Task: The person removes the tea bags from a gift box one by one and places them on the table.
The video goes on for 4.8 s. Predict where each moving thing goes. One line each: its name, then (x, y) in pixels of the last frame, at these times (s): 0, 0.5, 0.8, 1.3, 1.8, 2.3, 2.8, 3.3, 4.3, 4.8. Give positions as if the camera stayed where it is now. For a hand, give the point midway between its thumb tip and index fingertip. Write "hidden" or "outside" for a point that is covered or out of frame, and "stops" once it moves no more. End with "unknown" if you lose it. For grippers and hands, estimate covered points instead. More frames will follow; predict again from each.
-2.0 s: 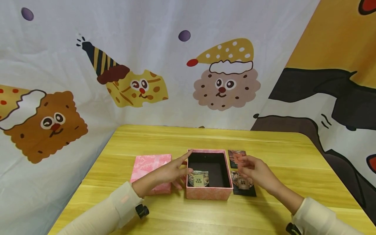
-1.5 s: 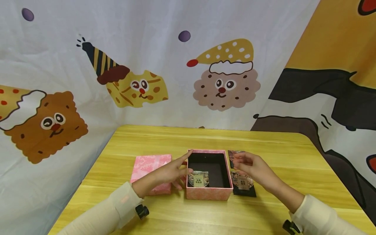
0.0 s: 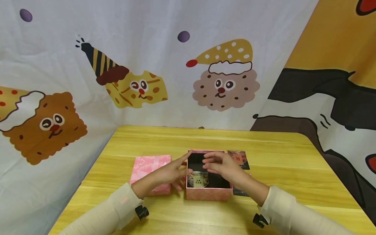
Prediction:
tea bag with pale yellow label: (199, 181) (199, 181) (199, 181) (198, 180) (198, 177) (199, 176) (200, 173) (205, 170) (232, 170) (247, 183)
right hand: (206, 161) (197, 164) (197, 170) (198, 172) (199, 170) (199, 169) (197, 167) (201, 162) (229, 159) (245, 170)

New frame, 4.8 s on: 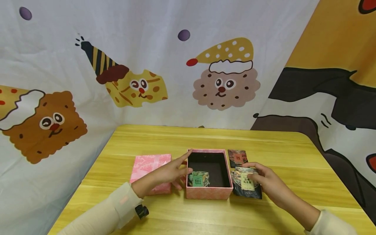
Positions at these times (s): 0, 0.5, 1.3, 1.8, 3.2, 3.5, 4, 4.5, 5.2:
tea bag with pale yellow label: (247, 183) (248, 198) (246, 215) stops
right hand: (246, 170) (246, 188) (242, 206) (242, 204) (228, 164) (219, 162) (203, 159) (198, 166) (197, 174)

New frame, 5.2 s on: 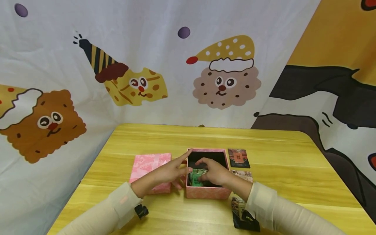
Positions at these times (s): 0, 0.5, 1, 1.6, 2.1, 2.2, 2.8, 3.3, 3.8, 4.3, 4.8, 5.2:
tea bag with green label: (198, 178) (200, 172) (203, 170) (219, 164) (237, 161) (239, 161) (256, 158) (265, 157) stops
right hand: (197, 173) (199, 165) (202, 161) (218, 153) (236, 151) (239, 151) (255, 148) (264, 147) (268, 147) (268, 149) (268, 149) (271, 150)

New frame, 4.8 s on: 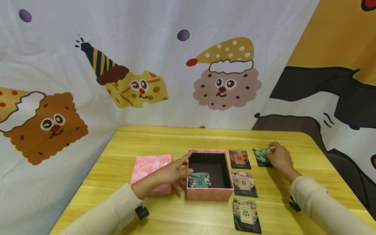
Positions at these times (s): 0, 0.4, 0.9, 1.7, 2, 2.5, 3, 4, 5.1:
right hand: (269, 150) (272, 151) (272, 150) (265, 149) (261, 149) (250, 150) (237, 155) (216, 160) (198, 173)

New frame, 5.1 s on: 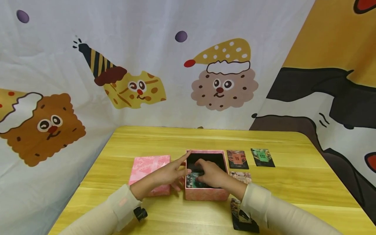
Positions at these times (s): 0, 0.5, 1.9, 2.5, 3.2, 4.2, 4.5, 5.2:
tea bag with teal label: (197, 181) (197, 178) (201, 166) (211, 162) (234, 163) (267, 173) (271, 178) (270, 183)
right hand: (196, 173) (198, 174) (199, 160) (209, 156) (231, 155) (263, 166) (268, 170) (268, 177)

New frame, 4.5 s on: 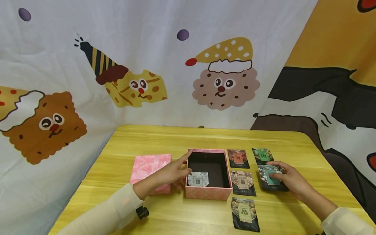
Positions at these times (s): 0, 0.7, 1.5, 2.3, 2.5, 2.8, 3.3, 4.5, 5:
tea bag with white label: (198, 180) (198, 180) (198, 180) (198, 180) (198, 180) (198, 180) (198, 180) (195, 178) (199, 168)
right hand: (269, 169) (269, 176) (271, 171) (246, 164) (238, 161) (227, 160) (206, 162) (198, 173) (198, 161)

